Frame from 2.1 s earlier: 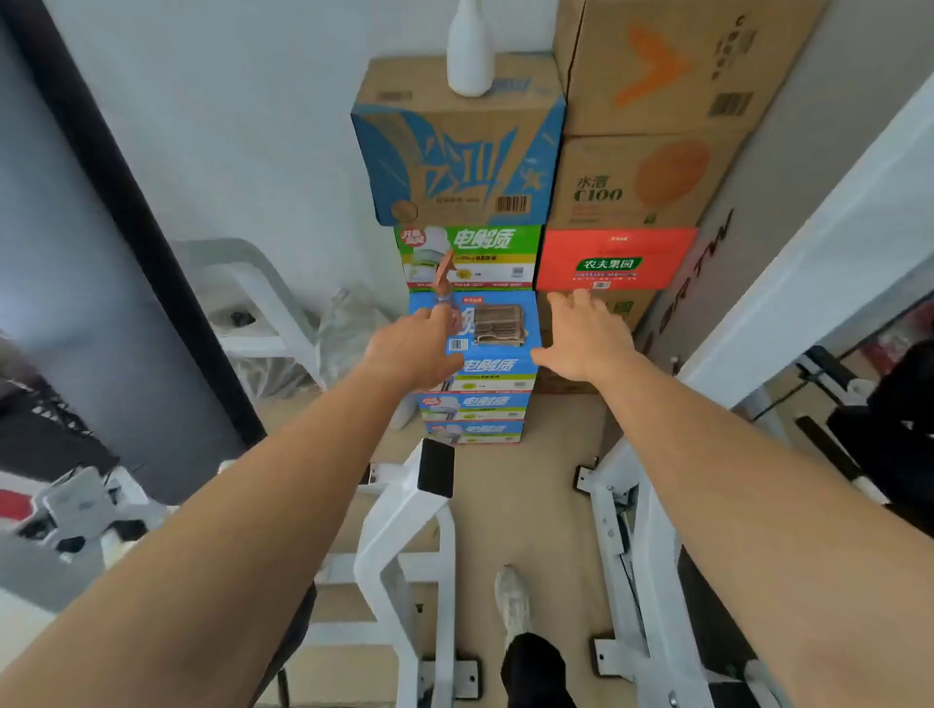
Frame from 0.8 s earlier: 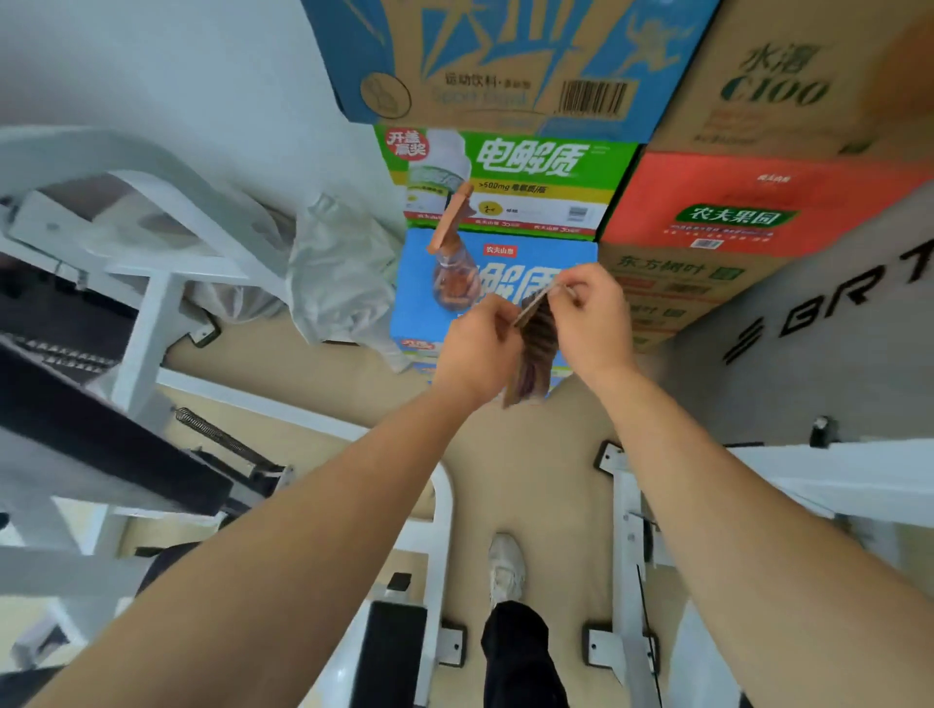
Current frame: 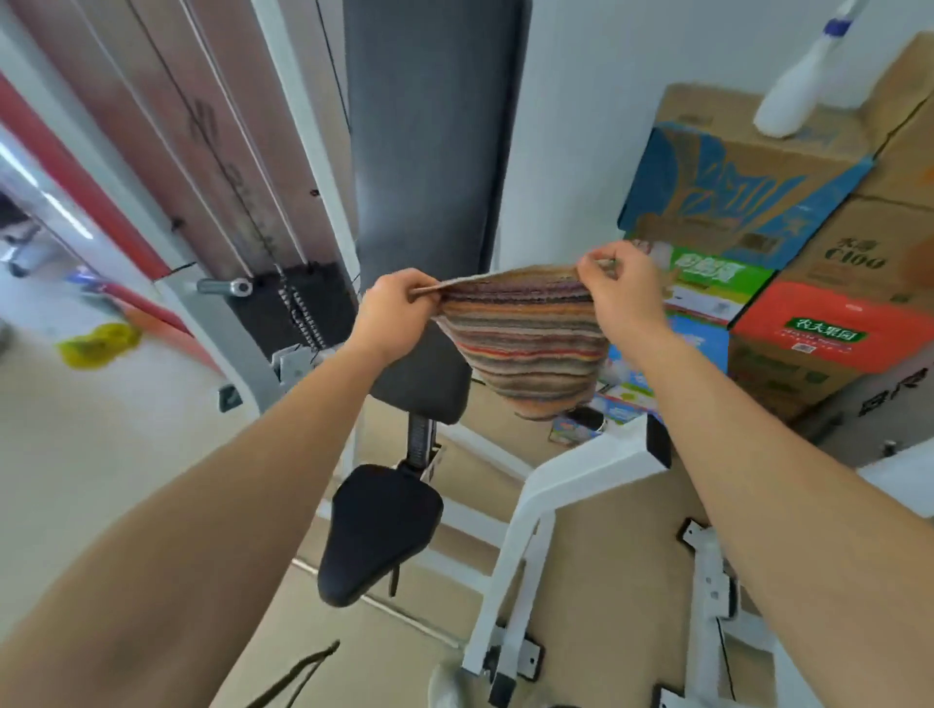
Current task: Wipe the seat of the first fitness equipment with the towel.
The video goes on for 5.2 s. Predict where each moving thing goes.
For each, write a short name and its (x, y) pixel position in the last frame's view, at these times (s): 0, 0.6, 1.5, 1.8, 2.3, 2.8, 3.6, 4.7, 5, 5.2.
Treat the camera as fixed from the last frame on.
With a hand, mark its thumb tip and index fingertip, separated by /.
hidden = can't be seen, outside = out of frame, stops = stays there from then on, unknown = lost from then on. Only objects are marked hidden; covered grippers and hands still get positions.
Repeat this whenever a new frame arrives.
striped towel: (525, 336) (370, 480) (357, 510) (370, 501) (366, 530) (382, 531) (393, 494) (405, 500) (364, 485) (354, 487)
left hand: (431, 297)/(442, 294) (319, 454)/(328, 448) (334, 528)/(330, 535) (367, 497)/(361, 477) (364, 538)/(359, 517) (379, 547)/(379, 526) (394, 480)/(398, 470) (401, 493)/(405, 474) (367, 466)/(369, 475) (355, 469)/(362, 479)
right hand: (580, 255)/(581, 257) (432, 450)/(420, 440) (388, 535)/(390, 535) (373, 504)/(385, 483) (371, 547)/(386, 526) (391, 545)/(414, 528) (401, 484)/(417, 477) (404, 504)/(422, 487) (366, 473)/(375, 463) (359, 475)/(367, 466)

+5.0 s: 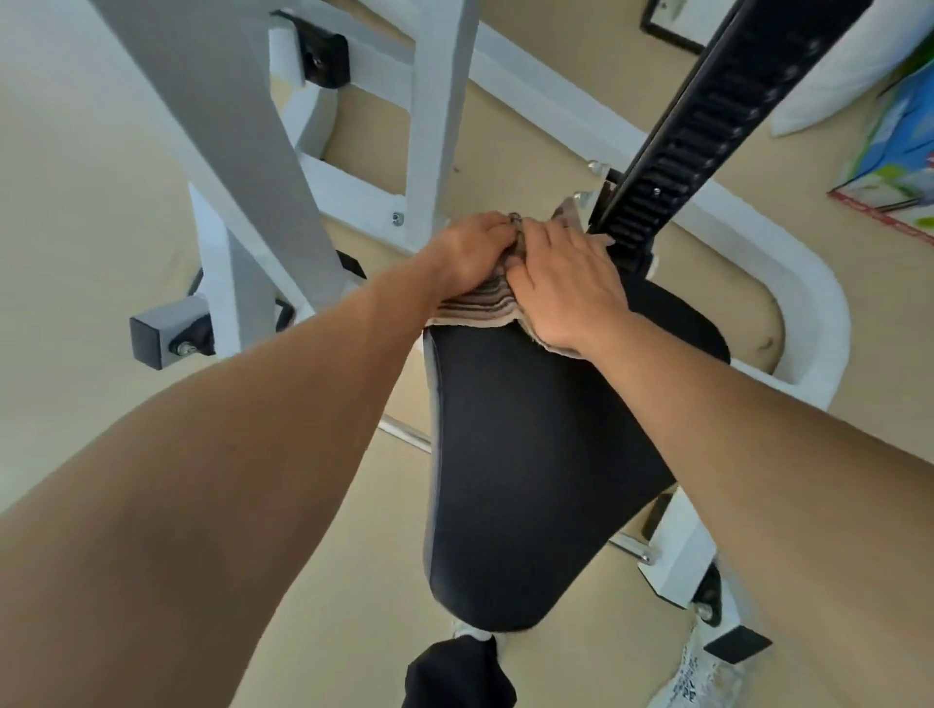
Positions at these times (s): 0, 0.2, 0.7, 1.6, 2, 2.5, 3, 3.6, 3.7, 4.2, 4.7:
striped towel: (504, 285) (478, 290) (475, 303) (460, 397) (484, 553) (488, 509) (576, 511) (613, 483) (647, 449) (678, 378) (494, 305)
left hand: (510, 232)/(513, 259) (483, 240)/(497, 268) (458, 265)/(488, 271) (437, 425)/(444, 384) (503, 620)/(439, 594) (454, 512)/(443, 452) (565, 561)/(584, 476) (611, 534)/(628, 456) (653, 494)/(666, 422) (702, 345)/(691, 303) (484, 269)/(458, 246)
right hand: (515, 253)/(527, 227) (492, 260)/(506, 232) (479, 253)/(504, 204) (446, 420)/(444, 347) (548, 597)/(490, 541) (480, 575)/(486, 494) (574, 553)/(629, 512) (632, 510)/(658, 473) (677, 468)/(696, 445) (717, 319)/(679, 319) (500, 248)/(500, 224)

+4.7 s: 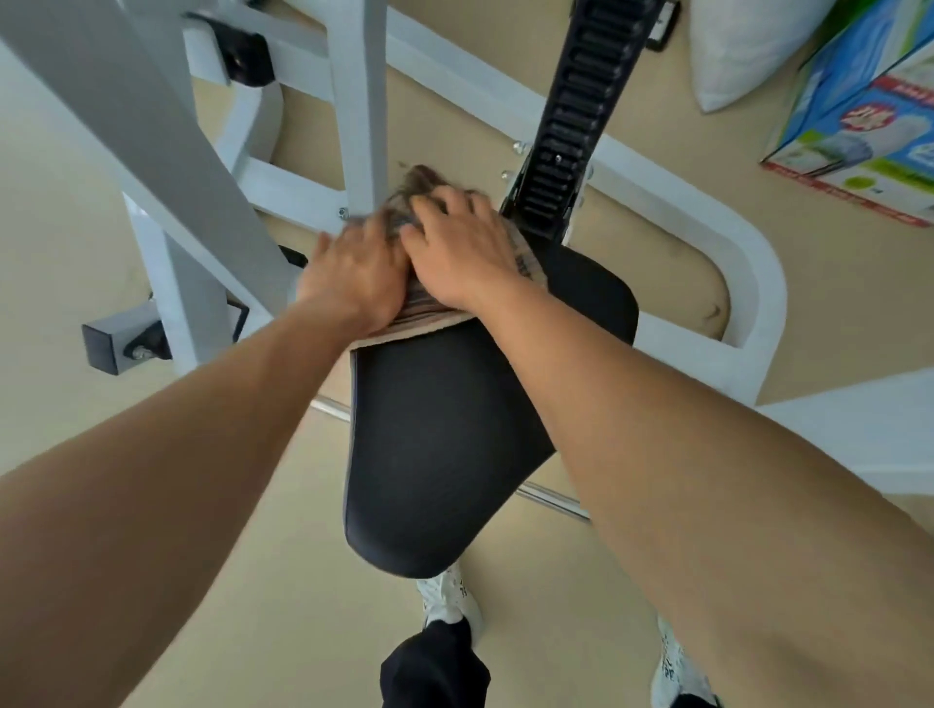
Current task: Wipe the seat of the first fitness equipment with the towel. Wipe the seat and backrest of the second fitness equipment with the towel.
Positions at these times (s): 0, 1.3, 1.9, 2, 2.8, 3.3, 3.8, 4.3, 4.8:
striped towel: (416, 277) (441, 352) (491, 377) (454, 415) outside hidden hidden hidden hidden
left hand: (398, 242)/(379, 224) (433, 364)/(398, 300) (473, 422)/(465, 355) (429, 462)/(420, 391) unknown
right hand: (409, 220)/(415, 200) (445, 383)/(477, 318) (493, 426)/(552, 376) (453, 475)/(515, 418) outside unknown

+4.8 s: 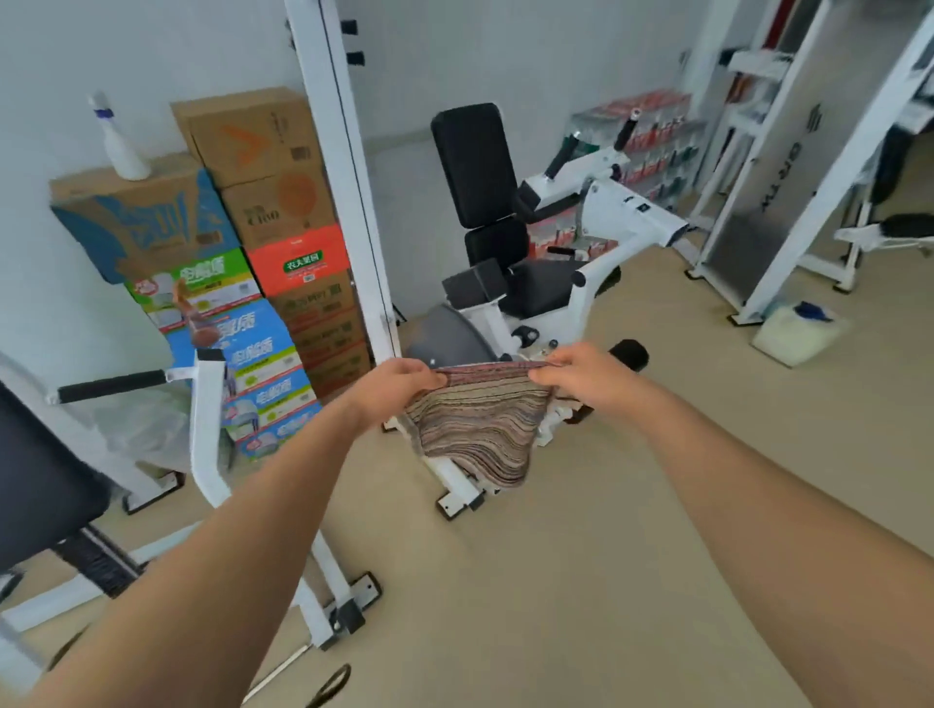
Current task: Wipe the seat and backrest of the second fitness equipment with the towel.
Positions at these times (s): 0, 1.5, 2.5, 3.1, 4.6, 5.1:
striped towel: (479, 416) (788, 207) (621, 169) (561, 209) (547, 284) (531, 305)
left hand: (449, 379)/(432, 401) (762, 204)/(757, 201) (616, 169)/(614, 176) (561, 218)/(558, 226) (552, 281)/(551, 287) (531, 301)/(529, 309)
right hand: (528, 376)/(530, 391) (807, 188)/(808, 195) (612, 153)/(614, 159) (549, 199)/(554, 198) (546, 282)/(533, 288) (527, 300)/(517, 308)

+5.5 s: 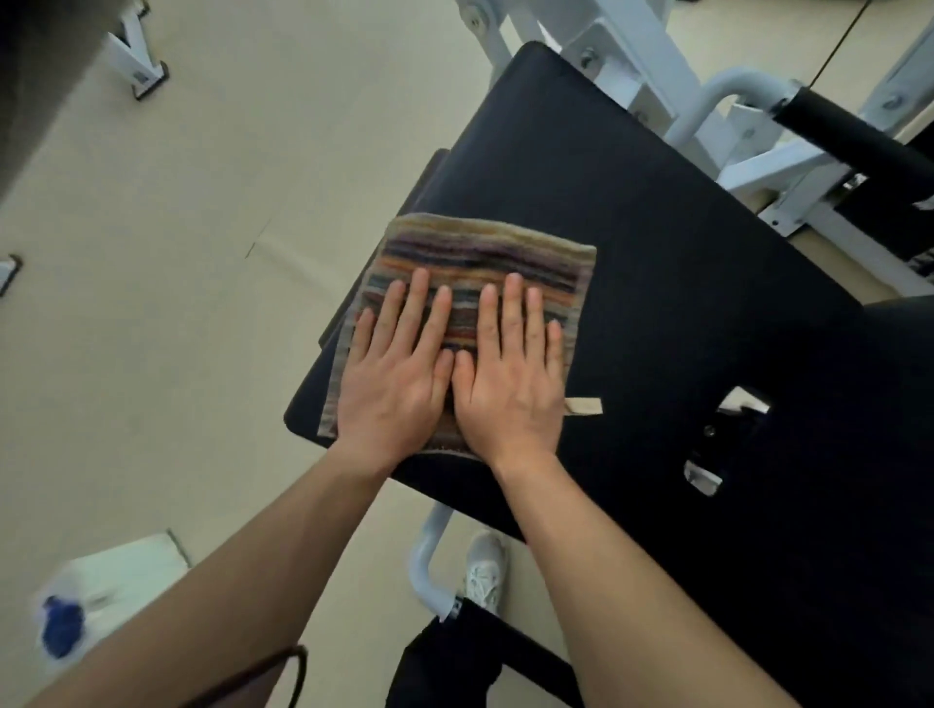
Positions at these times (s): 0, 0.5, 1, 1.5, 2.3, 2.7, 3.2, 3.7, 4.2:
striped towel: (460, 328) (602, 372) (466, 421) (534, 280) (566, 145) (572, 146) (566, 139) (683, 199) (713, 227)
left hand: (444, 351)/(432, 291) (605, 404)/(618, 346) (424, 457)/(435, 400) (519, 286)/(513, 225) (566, 84)/(550, 45) (589, 61)/(565, 76) (585, 73)/(564, 91) (684, 140)/(652, 162) (728, 166)/(679, 195)
right hand: (465, 352)/(499, 291) (624, 404)/(681, 372) (456, 469)/(507, 424) (544, 290)/(585, 234) (583, 99)/(594, 67) (611, 94)/(606, 113) (607, 81)/(591, 97) (729, 180)/(687, 179) (753, 227)/(726, 220)

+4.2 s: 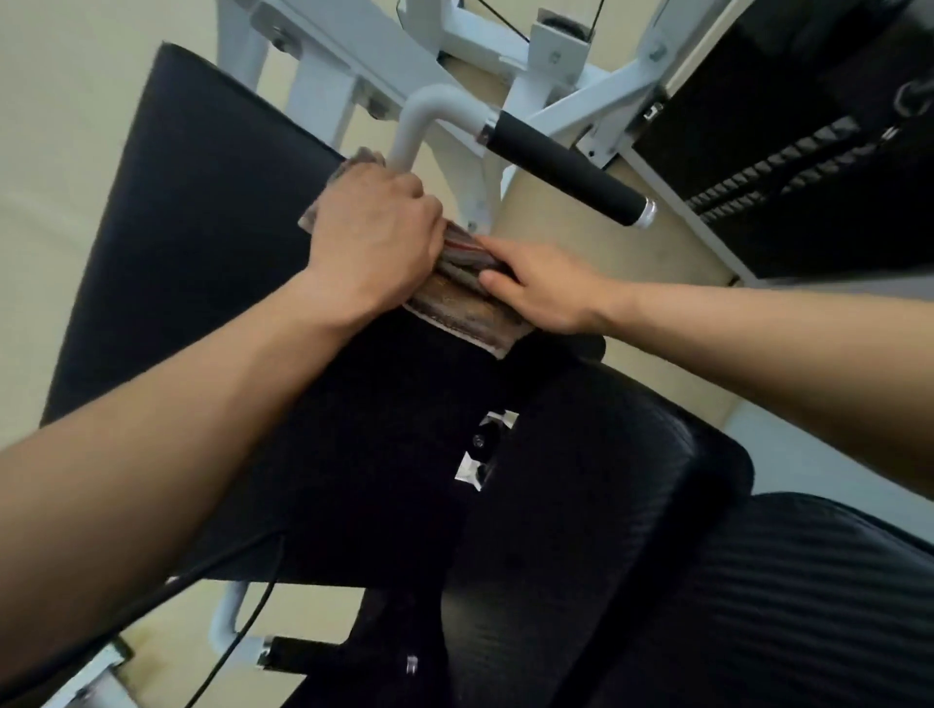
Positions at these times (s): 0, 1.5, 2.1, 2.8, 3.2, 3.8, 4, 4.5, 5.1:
striped towel: (445, 270) (480, 281) (399, 232) (408, 509) (429, 521) (430, 540) (408, 556) (396, 562) (440, 404)
left hand: (441, 213)/(412, 230) (483, 242)/(457, 241) (383, 233)/(374, 166) (409, 560)/(424, 500) (444, 590)/(477, 544) (425, 595)/(461, 560) (356, 600)/(398, 558) (360, 574)/(408, 529) (421, 423)/(453, 368)
right hand: (479, 272)/(465, 251) (484, 289)/(484, 263) (406, 281)/(451, 227) (405, 567)/(467, 551) (469, 562)/(485, 536) (490, 565)/(473, 548) (431, 582)/(472, 586) (375, 575)/(433, 599) (432, 438)/(489, 435)

